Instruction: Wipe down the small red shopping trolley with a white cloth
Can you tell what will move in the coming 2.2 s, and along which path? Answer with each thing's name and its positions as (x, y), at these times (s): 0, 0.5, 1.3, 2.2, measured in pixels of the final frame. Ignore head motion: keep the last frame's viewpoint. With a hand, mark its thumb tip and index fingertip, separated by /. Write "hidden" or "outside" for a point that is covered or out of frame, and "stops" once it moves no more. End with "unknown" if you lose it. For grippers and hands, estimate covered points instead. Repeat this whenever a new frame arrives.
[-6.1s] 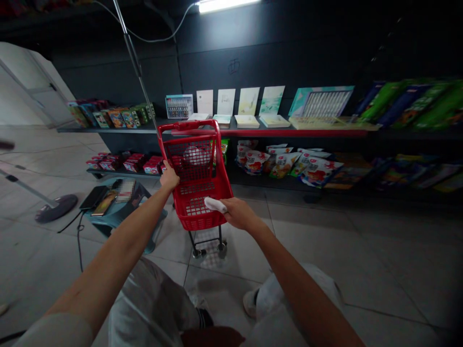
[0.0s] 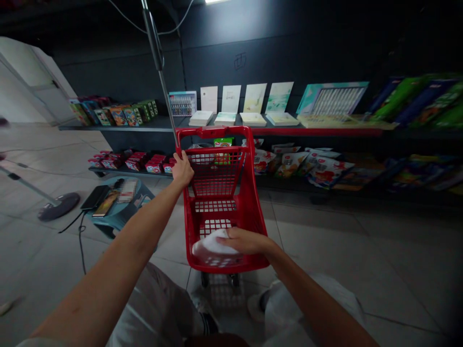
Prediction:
small red shopping trolley: (220, 201) (221, 210) (222, 211) (227, 213)
white cloth: (214, 246) (197, 157) (223, 148) (198, 163)
left hand: (188, 168)/(182, 151) (187, 170)/(182, 154) (186, 172)/(182, 155) (189, 172)/(186, 161)
right hand: (215, 237)/(208, 234) (203, 154)/(199, 145) (220, 158)/(215, 147) (191, 178)/(190, 164)

